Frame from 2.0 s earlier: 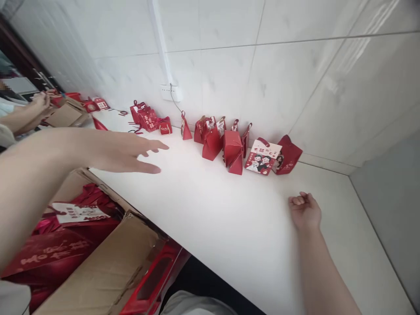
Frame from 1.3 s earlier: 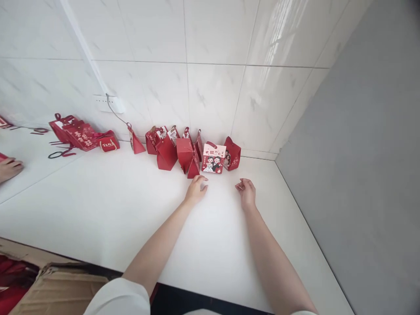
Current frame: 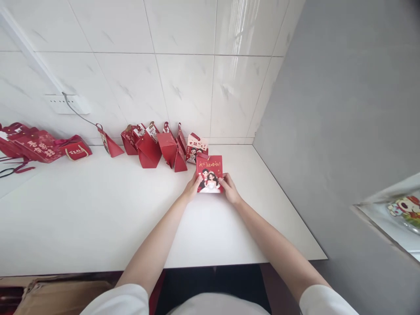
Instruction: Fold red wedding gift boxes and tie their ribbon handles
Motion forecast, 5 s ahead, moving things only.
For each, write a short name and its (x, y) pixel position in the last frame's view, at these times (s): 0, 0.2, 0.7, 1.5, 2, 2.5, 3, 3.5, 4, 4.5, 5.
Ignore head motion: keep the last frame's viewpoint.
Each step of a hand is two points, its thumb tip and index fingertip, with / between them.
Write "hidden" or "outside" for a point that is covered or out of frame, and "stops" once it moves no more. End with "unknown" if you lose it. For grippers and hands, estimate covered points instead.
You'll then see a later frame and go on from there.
left hand: (199, 175)/(202, 168) (197, 175)/(206, 172) (201, 186)/(203, 179) (208, 187)/(204, 186) (210, 189)/(205, 186) (205, 187)/(208, 178) (202, 185)/(197, 184) (202, 189)/(199, 185) (210, 191)/(211, 184) (203, 180)/(201, 180) (200, 176)/(198, 180)
right hand: (221, 177)/(221, 177) (218, 179)/(217, 181) (220, 177)/(220, 181) (228, 173)/(219, 176) (228, 175)/(219, 178) (224, 180)/(222, 177) (222, 183)/(222, 185) (222, 184)/(222, 186) (213, 188)/(210, 175) (223, 179)/(229, 168) (219, 182)/(221, 184)

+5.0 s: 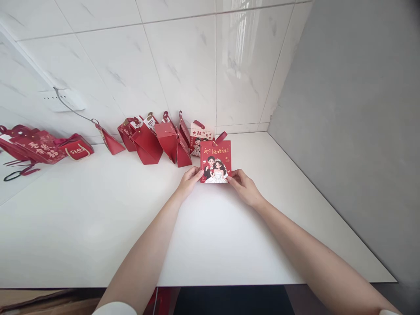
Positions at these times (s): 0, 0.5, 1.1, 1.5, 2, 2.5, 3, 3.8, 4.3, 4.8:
red gift box with bride and groom picture and gold lettering: (216, 162) (216, 162) (217, 170) stops
left hand: (204, 170)/(203, 175) (203, 171)/(202, 175) (204, 172)/(209, 170) (204, 172)/(209, 170) (204, 172)/(209, 171) (204, 172)/(208, 171) (204, 172)/(208, 172) (204, 171)/(209, 170) (204, 174)/(208, 171) (203, 182)/(203, 178)
right hand: (228, 177)/(230, 178) (228, 177)/(230, 178) (228, 176)/(232, 183) (228, 176)/(233, 183) (228, 175)/(232, 183) (228, 176)/(230, 183) (228, 175)/(231, 183) (228, 175)/(231, 183) (228, 177)/(228, 181) (228, 185)/(223, 178)

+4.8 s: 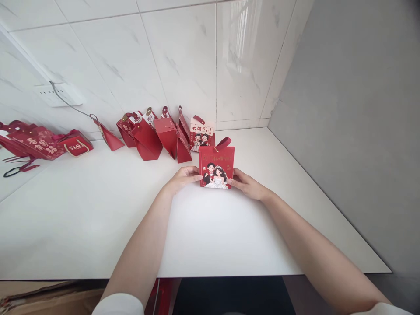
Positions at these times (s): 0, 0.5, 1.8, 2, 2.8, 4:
red gift box with bride and groom picture and gold lettering: (217, 167) (217, 168) (215, 164) (213, 159) (219, 161) (223, 156)
left hand: (203, 177)/(203, 173) (203, 178)/(203, 175) (202, 170)/(201, 172) (207, 172)/(200, 156) (217, 181)/(206, 157) (210, 169)/(213, 164)
right hand: (228, 180)/(223, 173) (227, 179)/(223, 175) (226, 177)/(228, 175) (227, 177)/(224, 173) (231, 174)/(236, 180) (223, 179)/(240, 153)

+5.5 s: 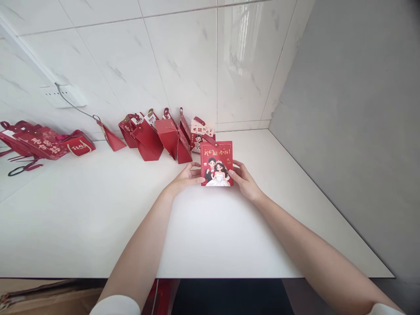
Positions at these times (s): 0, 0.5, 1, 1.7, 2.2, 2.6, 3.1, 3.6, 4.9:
red gift box with bride and groom picture and gold lettering: (217, 164) (217, 165) (217, 162) (218, 162) (214, 169) (214, 167) (214, 167) (218, 170) (223, 171)
left hand: (205, 180)/(205, 166) (207, 181)/(211, 172) (204, 170)/(208, 170) (206, 173)/(208, 171) (203, 175)/(205, 167) (204, 174)/(205, 171) (204, 173)/(205, 170) (209, 173)/(207, 157) (214, 174)/(209, 154)
right hand: (231, 170)/(230, 162) (231, 173)/(230, 173) (232, 169)/(233, 173) (232, 168)/(233, 173) (226, 177)/(227, 175) (229, 173)/(228, 173) (229, 172)/(228, 173) (231, 172)/(228, 165) (234, 177)/(231, 178)

